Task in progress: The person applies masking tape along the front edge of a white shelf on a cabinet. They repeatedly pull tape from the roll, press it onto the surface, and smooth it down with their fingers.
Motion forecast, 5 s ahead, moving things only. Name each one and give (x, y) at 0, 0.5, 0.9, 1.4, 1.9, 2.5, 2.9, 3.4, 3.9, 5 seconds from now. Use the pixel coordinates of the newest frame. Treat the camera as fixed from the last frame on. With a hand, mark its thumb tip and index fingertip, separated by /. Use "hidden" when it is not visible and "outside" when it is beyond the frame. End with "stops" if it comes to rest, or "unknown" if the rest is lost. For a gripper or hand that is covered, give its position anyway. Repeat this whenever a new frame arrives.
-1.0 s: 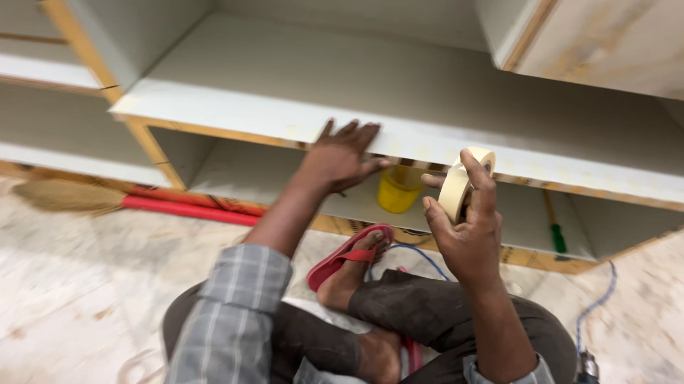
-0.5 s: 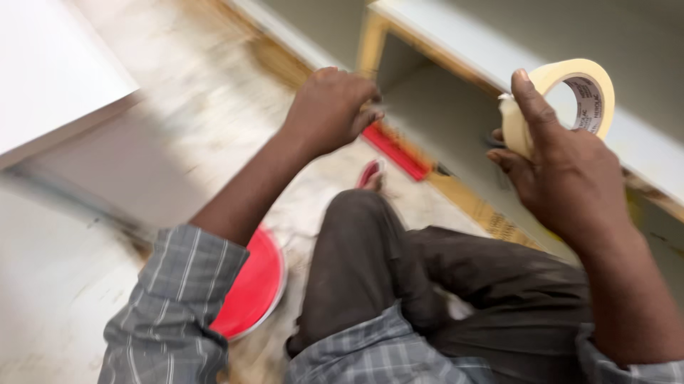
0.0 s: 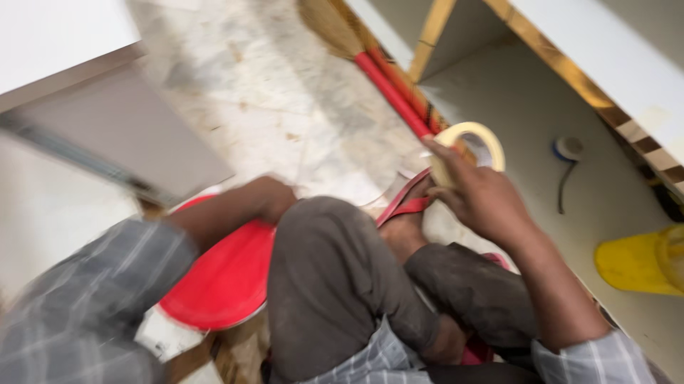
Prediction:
roll of cream masking tape: (467, 157) (488, 106) (516, 107) (505, 71) (541, 142) (562, 140) (563, 142) (560, 137) (533, 158) (562, 133)
left hand: (296, 218)/(292, 212) (291, 217)/(293, 216) (306, 192)/(301, 192) (490, 62)/(515, 23) (577, 116)/(573, 105) outside/(667, 90) (683, 90)/(665, 85) outside/(668, 80) (621, 112)/(627, 110) (683, 80)/(673, 70)
right hand: (431, 197)/(431, 137) (444, 149)/(463, 88) (482, 119)/(525, 62) (481, 70)/(547, 56) (536, 139)/(575, 156) (585, 148)/(569, 148) (588, 146)/(570, 146) (582, 146)/(563, 145) (530, 171)/(518, 168) (584, 137)/(563, 140)

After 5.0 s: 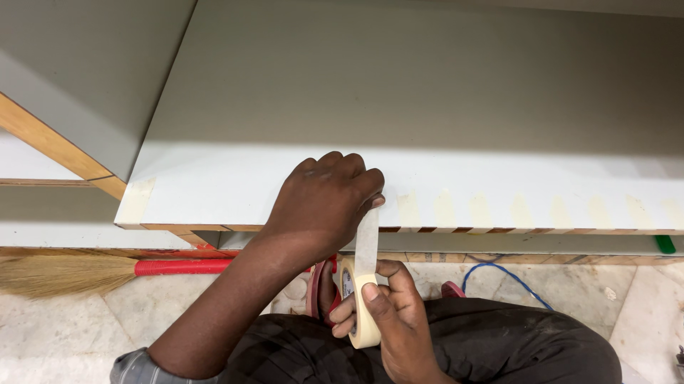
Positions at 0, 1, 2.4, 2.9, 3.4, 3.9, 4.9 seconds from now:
roll of cream masking tape: (359, 302) (362, 299) (364, 262) (365, 273) (365, 285) (366, 295) (310, 327)
left hand: (377, 199)/(363, 195) (370, 200)/(363, 191) (367, 233)/(371, 204) (368, 217)/(365, 196) (369, 206)/(362, 194) (368, 261)/(378, 238) (307, 262)/(283, 259)
right hand: (373, 282)/(360, 271) (378, 272)/(365, 263) (374, 232)/(367, 218) (381, 223)/(378, 210) (371, 209)/(359, 193) (365, 272)/(380, 235) (314, 323)/(333, 268)

